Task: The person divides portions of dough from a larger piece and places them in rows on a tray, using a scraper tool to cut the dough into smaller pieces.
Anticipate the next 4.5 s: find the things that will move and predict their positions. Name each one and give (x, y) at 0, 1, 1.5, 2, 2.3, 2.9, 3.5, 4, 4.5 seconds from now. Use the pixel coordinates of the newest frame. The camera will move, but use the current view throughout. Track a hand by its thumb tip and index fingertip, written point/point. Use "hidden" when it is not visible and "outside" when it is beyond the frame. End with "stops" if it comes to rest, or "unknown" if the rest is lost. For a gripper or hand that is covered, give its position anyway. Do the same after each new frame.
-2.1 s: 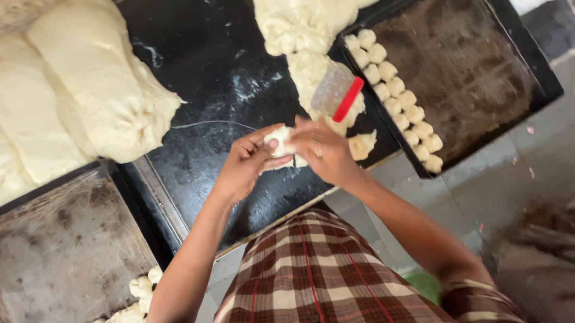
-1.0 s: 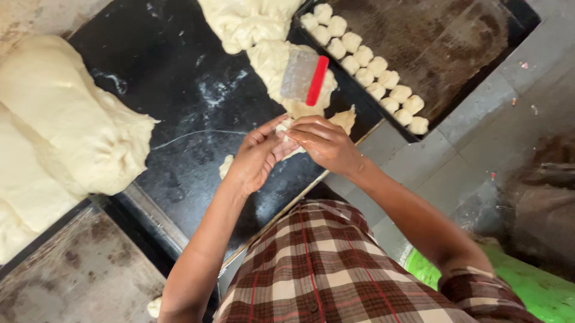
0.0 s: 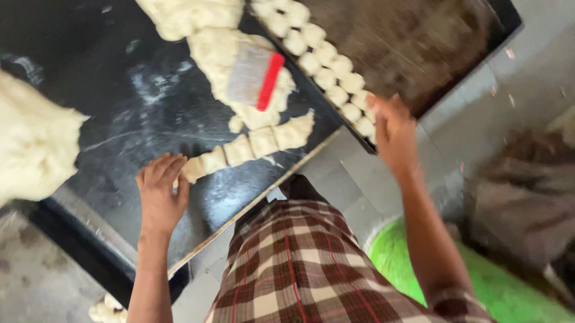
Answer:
small dough piece: (370, 102) (384, 134) stops
small dough piece: (176, 178) (201, 156) (197, 159) (218, 135) (218, 120) (255, 120) outside outside outside
small dough piece: (193, 169) (193, 169) (193, 169) (193, 169) (193, 169) (193, 169) (193, 169) (181, 168) (188, 141)
left hand: (186, 172)/(185, 154) (161, 194)/(159, 169) (154, 200)/(155, 175) (202, 157)/(205, 125) (204, 124)/(196, 93) (244, 125)/(260, 104) (230, 75)/(144, 39) (186, 171)/(179, 157) (194, 163)/(176, 124)
right hand: (379, 103)/(372, 96) (171, 173)/(154, 158) (174, 180)/(171, 159) (208, 167)/(196, 159) (227, 177)/(222, 165) (252, 126)/(251, 113) outside (236, 130)/(222, 128) (188, 145)/(180, 110)

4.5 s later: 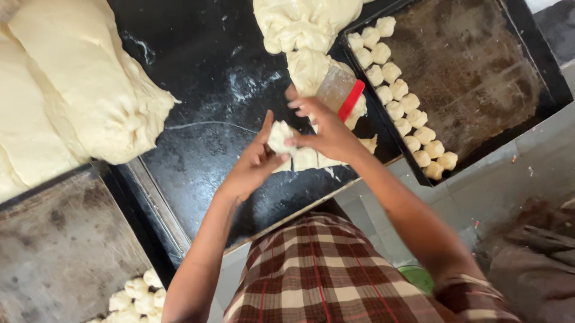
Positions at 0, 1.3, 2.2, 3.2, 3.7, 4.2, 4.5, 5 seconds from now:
small dough piece: (281, 137) (312, 137) (424, 45) (388, 39) stops
small dough piece: (282, 164) (282, 164) (282, 164) (286, 144) (271, 149) (277, 118) (314, 127) (355, 131)
left hand: (286, 156)/(274, 120) (308, 142)/(306, 134) (369, 121)/(346, 72) (279, 157)/(270, 127) (264, 161)/(274, 147) (275, 128)/(276, 118) (315, 131)/(313, 115) (371, 137)/(390, 111)
right hand: (291, 139)/(292, 108) (327, 146)/(319, 139) (418, 51)/(435, 28) (293, 145)/(291, 118) (281, 155)/(281, 134) (304, 161)/(314, 129) (334, 144)/(332, 133) (386, 120)/(390, 86)

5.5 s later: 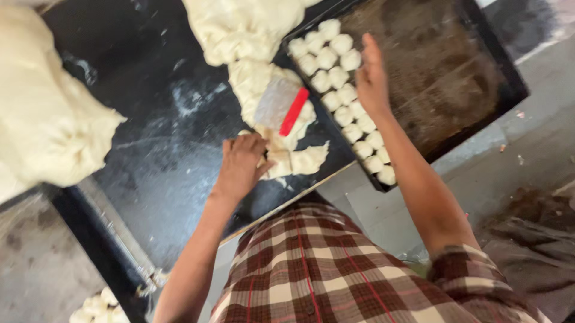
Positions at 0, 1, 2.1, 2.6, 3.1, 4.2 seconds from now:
small dough piece: (350, 59) (339, 53) stops
small dough piece: (255, 157) (207, 172) (260, 129) (293, 146) (347, 71) (347, 71)
small dough piece: (279, 163) (279, 163) (279, 163) (277, 159) (274, 154) (184, 166)
left hand: (271, 170)/(269, 143) (195, 176)/(201, 155) (250, 136)/(255, 114) (298, 155)/(313, 129) (278, 177)/(283, 159) (181, 187)/(181, 171)
right hand: (358, 64)/(362, 35) (192, 190)/(186, 173) (263, 166)/(254, 159) (302, 143)/(299, 113) (373, 70)/(373, 49) (187, 177)/(182, 155)

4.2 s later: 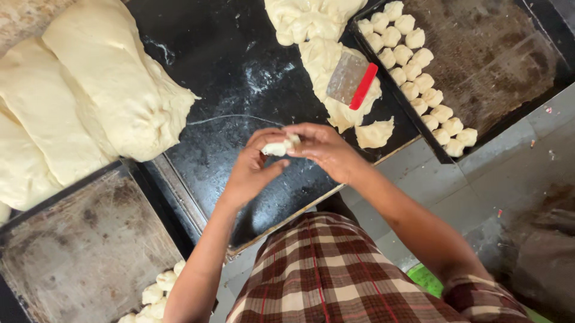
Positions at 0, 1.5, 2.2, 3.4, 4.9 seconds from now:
small dough piece: (280, 145) (308, 101) (385, 119) (432, 74) (432, 74)
small dough piece: (374, 134) (374, 134) (374, 134) (298, 145) (254, 144)
left hand: (282, 164)/(287, 146) (315, 102)/(313, 81) (411, 110)/(408, 83) (290, 157)/(285, 148) (252, 149)/(252, 133)
right hand: (293, 152)/(286, 132) (349, 154)/(341, 137) (408, 131)/(416, 93) (297, 178)/(295, 151) (265, 156)/(258, 144)

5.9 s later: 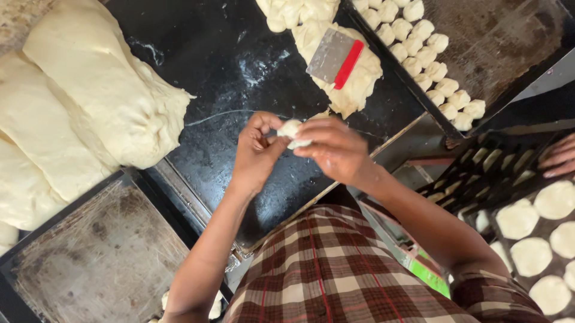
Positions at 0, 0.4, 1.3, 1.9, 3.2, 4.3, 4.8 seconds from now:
red-handled dough scraper: (335, 58) (335, 58) (335, 58) (335, 58) (335, 58) (335, 58) (280, 51)
small dough piece: (293, 133) (314, 127) (431, 68) stops
small dough piece: (321, 117) (321, 117) (297, 130) (279, 118) (315, 130) (434, 61) (434, 79)
left hand: (291, 136)/(284, 122) (323, 138)/(335, 107) (307, 132)/(308, 122) (284, 129)/(278, 106) (317, 133)/(325, 116) (282, 103)/(274, 89) (259, 111)/(244, 97)
right hand: (305, 146)/(300, 138) (326, 128)/(326, 93) (389, 92)/(387, 87) (295, 152)/(281, 121) (332, 137)/(330, 132) (432, 60)/(443, 42) (306, 52)/(290, 44)

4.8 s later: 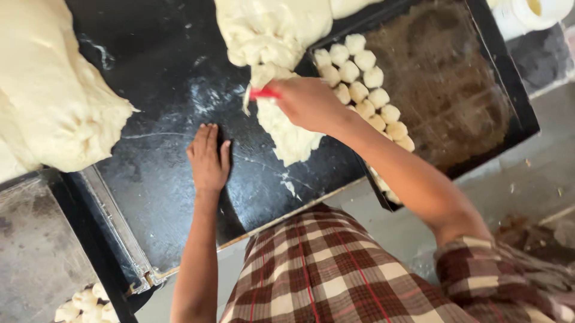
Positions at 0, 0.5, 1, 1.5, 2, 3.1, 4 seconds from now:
red-handled dough scraper: (259, 95) (267, 49) (278, 71) (306, 84) (310, 106) (171, 43) (171, 43)
long dough strip: hidden hidden (266, 115) (266, 115) (268, 116) (277, 167) (272, 167)
left hand: (228, 142)/(214, 125) (225, 145)/(212, 130) (226, 147)/(215, 131) (248, 100)/(233, 79) (261, 99)/(256, 95) (272, 183)/(262, 162) (198, 189)/(196, 165)
right hand: (285, 100)/(270, 88) (269, 62)/(275, 37) (280, 83)/(288, 68) (308, 98)/(320, 78) (314, 122)/(320, 99) (313, 177)/(309, 152) (200, 226)/(219, 178)

